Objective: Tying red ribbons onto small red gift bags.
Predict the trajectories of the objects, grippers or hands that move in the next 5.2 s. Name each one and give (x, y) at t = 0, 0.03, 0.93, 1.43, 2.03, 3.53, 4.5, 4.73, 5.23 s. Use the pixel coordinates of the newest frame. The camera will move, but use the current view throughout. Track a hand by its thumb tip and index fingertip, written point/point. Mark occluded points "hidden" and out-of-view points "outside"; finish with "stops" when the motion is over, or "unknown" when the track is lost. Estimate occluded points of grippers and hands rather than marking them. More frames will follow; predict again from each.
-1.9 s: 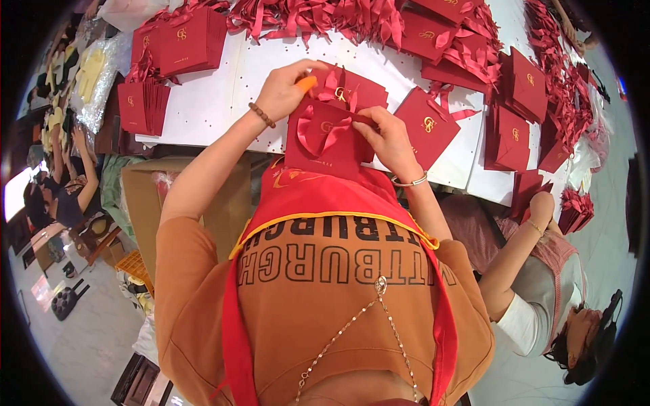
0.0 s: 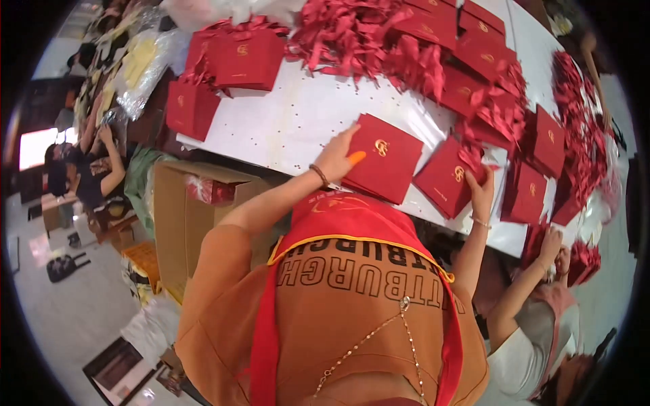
small stack of ribboned red gift bags: (449, 178) (449, 177) (415, 132) (362, 126) (344, 93) (348, 57) (364, 159) (367, 161) (387, 169)
stack of red gift bags without ribbons: (382, 158) (382, 158) (382, 158) (382, 158) (382, 158) (382, 158) (368, 167) (374, 170) (402, 180)
left hand: (359, 150)/(353, 121) (361, 154)/(355, 125) (386, 124)/(383, 97) (339, 110)/(342, 102) (325, 85)/(334, 83) (323, 61)/(328, 55) (346, 154)/(342, 140) (350, 157)/(350, 134) (387, 165)/(385, 136)
right hand: (466, 168)/(479, 159) (464, 170)/(480, 160) (455, 138)/(470, 118) (400, 100)/(407, 91) (482, 318)/(467, 314) (445, 128)/(455, 115) (380, 162)/(397, 155) (386, 165)/(401, 151) (400, 180)/(420, 164)

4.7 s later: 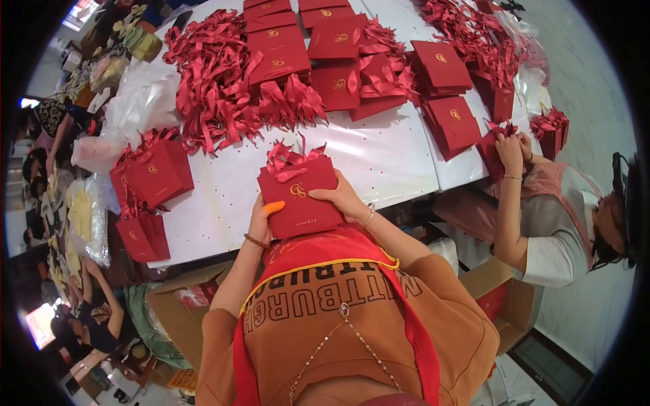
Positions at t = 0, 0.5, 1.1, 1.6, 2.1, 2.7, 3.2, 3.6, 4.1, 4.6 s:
small stack of ribboned red gift bags: (301, 196) (319, 192) (398, 161) (400, 164) (402, 163) (405, 157) stops
stack of red gift bags without ribbons: (303, 204) (325, 199) (401, 164) hidden hidden hidden hidden hidden hidden hidden
thick stack of ribboned red gift bags: (378, 87) (378, 87) (378, 87) (378, 87) (378, 87) (370, 86) (361, 80) (360, 88) (358, 82) (352, 101)
thin stack of ribboned red gift bags: (335, 86) (335, 86) (335, 86) (333, 86) (362, 77) (359, 79) (355, 75) hidden hidden hidden
left hand: (283, 204)/(273, 183) (313, 191)/(299, 167) (396, 152)/(387, 142) (342, 114)/(339, 90) (377, 104)/(377, 82) (384, 113)/(377, 85) (377, 101)/(374, 82) (345, 81)/(331, 75) (348, 76)/(346, 70) (338, 96)/(340, 88)
right hand: (313, 191)/(321, 169) (330, 197)/(342, 170) (416, 156)/(419, 148) (416, 158)/(419, 146) (420, 156)/(423, 147) (408, 123)/(407, 121) (379, 84)/(412, 74) (375, 84)/(398, 73) (382, 76)/(400, 69) (357, 47)/(347, 43)

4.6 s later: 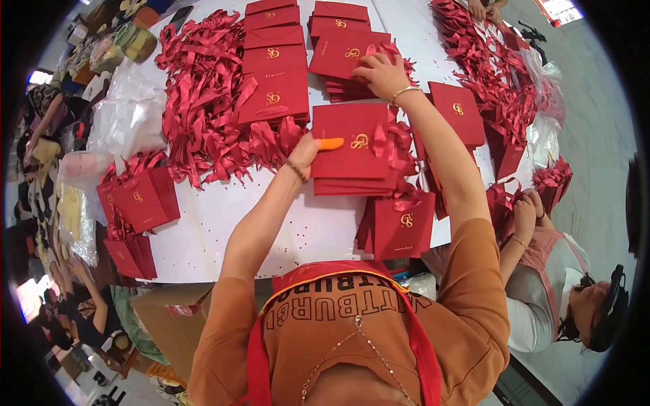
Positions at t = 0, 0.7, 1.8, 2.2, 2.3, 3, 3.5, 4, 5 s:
thick stack of ribboned red gift bags: (352, 148) (249, 222) (252, 212) (255, 225) (260, 223) (265, 227) (259, 258) (265, 271) (243, 249)
left hand: (338, 142)/(341, 130) (255, 215)/(236, 184) (252, 200)/(242, 176) (257, 223)/(251, 183) (258, 214)/(255, 187) (261, 208)/(257, 179) (254, 229)/(239, 200) (263, 246)/(246, 220) (238, 230)/(244, 212)
right hand: (368, 80)/(357, 74) (281, 215)/(270, 167) (278, 215)/(285, 160) (276, 204)/(274, 178) (276, 209)/(275, 180) (268, 210)/(275, 176) (289, 241)/(282, 199) (242, 211)/(246, 190) (279, 194)/(281, 179)

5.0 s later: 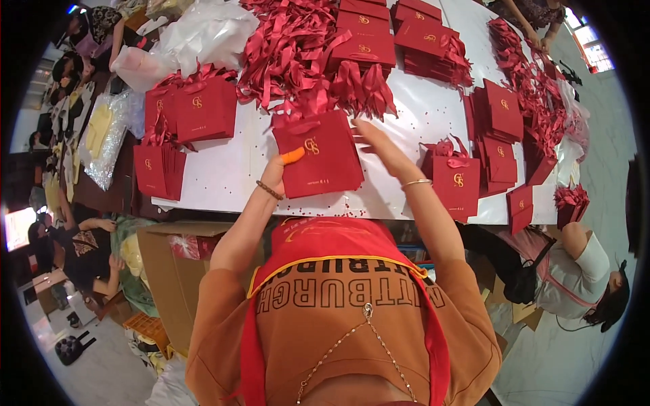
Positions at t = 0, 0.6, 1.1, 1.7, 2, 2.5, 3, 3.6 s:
thick stack of ribboned red gift bags: (318, 153) (317, 165) (320, 168) (318, 167) (314, 159) (314, 147) (320, 147) (319, 154)
left hand: (303, 151)/(311, 139) (301, 165)/(304, 146) (306, 170)/(306, 150) (304, 170)/(302, 151) (300, 168)/(299, 147) (300, 158)/(295, 135) (302, 158)/(304, 137) (300, 164)/(305, 140)
right hand: (361, 120)/(355, 117) (354, 143)/(349, 131) (350, 144)/(354, 143) (344, 147)/(348, 147) (343, 135)/(342, 139) (337, 134)/(338, 139) (345, 132)/(350, 137) (349, 130)/(351, 131)

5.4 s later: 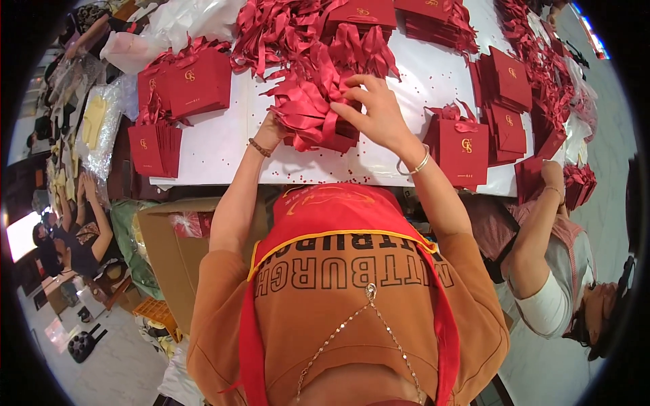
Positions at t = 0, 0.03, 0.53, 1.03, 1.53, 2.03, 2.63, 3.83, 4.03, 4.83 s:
thick stack of ribboned red gift bags: (318, 120) (317, 120) (317, 121) (319, 120) (322, 116) (325, 149) (333, 162) (314, 122) (297, 124) (296, 124)
left hand: (301, 128)/(296, 100) (301, 128)/(296, 100) (298, 128)/(294, 103) (300, 129)/(295, 104) (302, 126)/(298, 99) (314, 145)/(321, 130) (320, 158)/(324, 126) (300, 139)/(289, 104) (292, 139)/(282, 108) (289, 132)/(280, 106)
right hand: (342, 106)/(344, 93) (344, 111)/(345, 99) (343, 114)/(352, 110) (329, 89)/(329, 93) (347, 134)/(355, 77) (342, 119)/(338, 109) (325, 111)/(328, 112) (300, 111)/(298, 100) (286, 105)/(285, 99) (320, 109)/(321, 86)

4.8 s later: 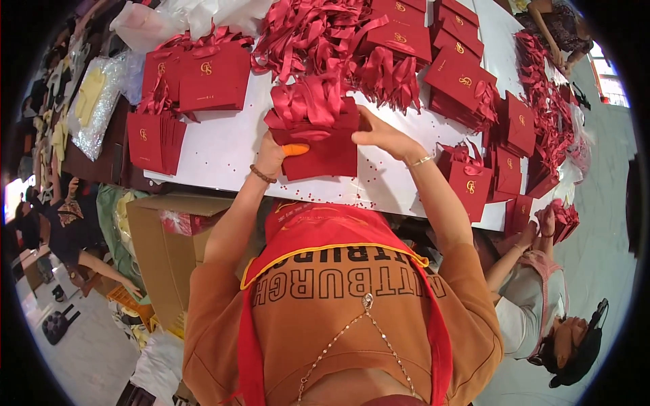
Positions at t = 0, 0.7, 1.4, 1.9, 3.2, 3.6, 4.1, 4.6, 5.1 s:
thick stack of ribboned red gift bags: (317, 142) (309, 136) (250, 184) (220, 165) (207, 155) (202, 153) (207, 150) (203, 155) (203, 155)
left hand: (307, 149)/(301, 119) (295, 149)/(286, 122) (236, 159)/(240, 151) (202, 145)/(206, 137) (183, 164)/(178, 159) (182, 161)/(178, 157) (195, 158)/(194, 145) (203, 135)/(205, 121) (405, 61)/(402, 51)
right hand: (349, 136)/(346, 106) (327, 151)/(327, 129) (260, 169)/(256, 164) (220, 147)/(220, 138) (211, 144)/(237, 122) (212, 178)/(206, 160) (244, 135)/(245, 127) (419, 65)/(421, 65) (414, 47)/(402, 49)

